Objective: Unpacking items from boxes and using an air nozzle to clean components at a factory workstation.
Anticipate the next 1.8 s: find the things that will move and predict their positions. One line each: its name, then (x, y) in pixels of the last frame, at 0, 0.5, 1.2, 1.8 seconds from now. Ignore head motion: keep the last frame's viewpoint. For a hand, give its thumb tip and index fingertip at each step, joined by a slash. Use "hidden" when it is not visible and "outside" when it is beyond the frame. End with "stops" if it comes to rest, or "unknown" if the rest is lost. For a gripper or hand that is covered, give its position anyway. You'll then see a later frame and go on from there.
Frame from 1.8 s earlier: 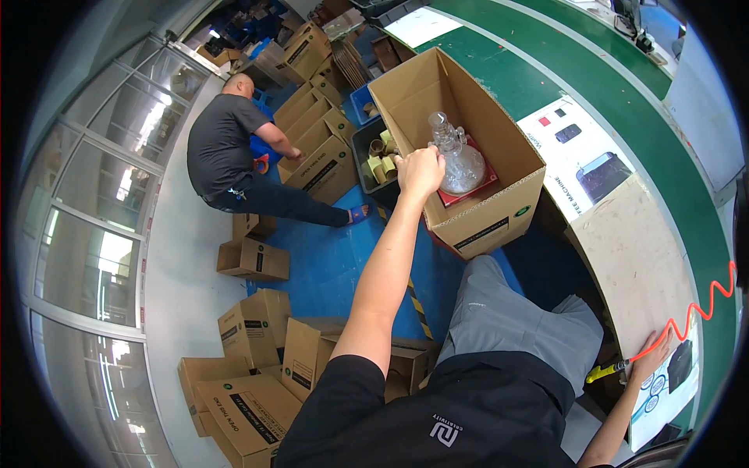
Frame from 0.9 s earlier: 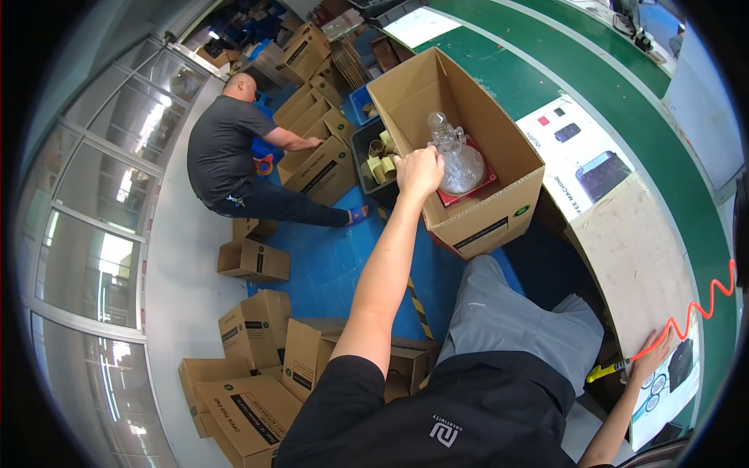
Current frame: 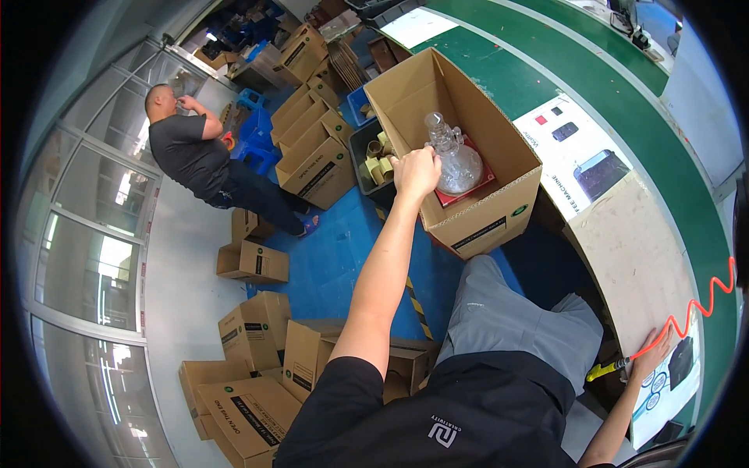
left hand: (436, 158)/(431, 160) (437, 158)/(431, 160) (438, 159)/(432, 161) (452, 153)/(446, 154)

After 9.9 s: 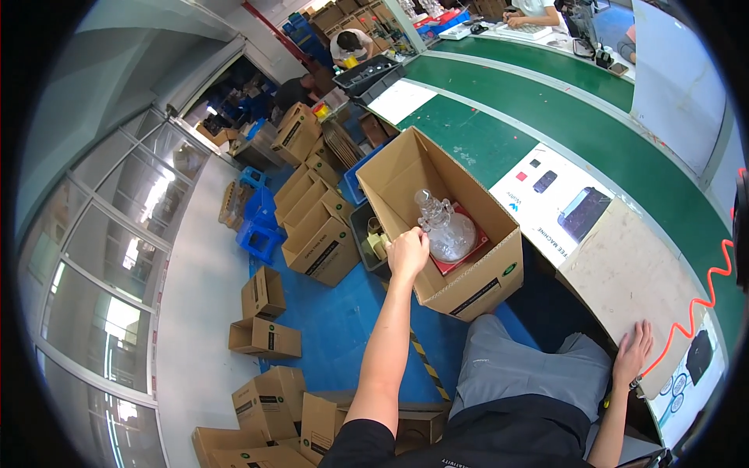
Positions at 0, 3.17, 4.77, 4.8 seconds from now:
left hand: (425, 234)/(421, 238) (452, 230)/(456, 214) (541, 389)/(556, 384) (539, 333)/(550, 332)

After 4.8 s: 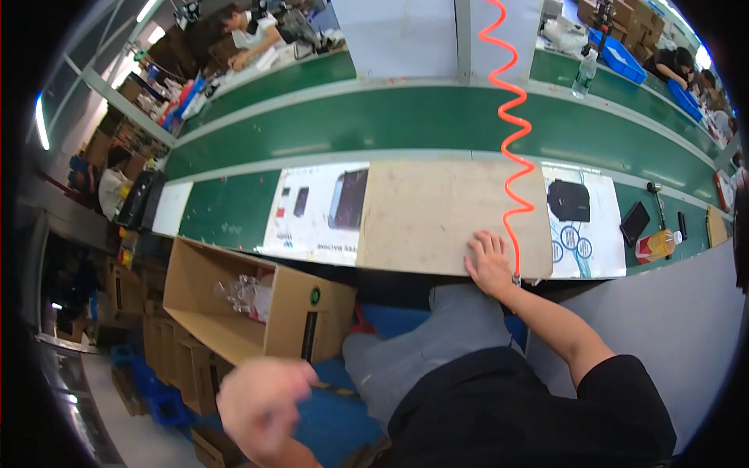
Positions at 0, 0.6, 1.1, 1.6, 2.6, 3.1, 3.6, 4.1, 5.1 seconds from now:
left hand: (292, 395)/(304, 386) (279, 270)/(268, 251) (277, 272)/(268, 258) (289, 267)/(276, 251) (286, 269)/(281, 259) (284, 269)/(279, 263) stops

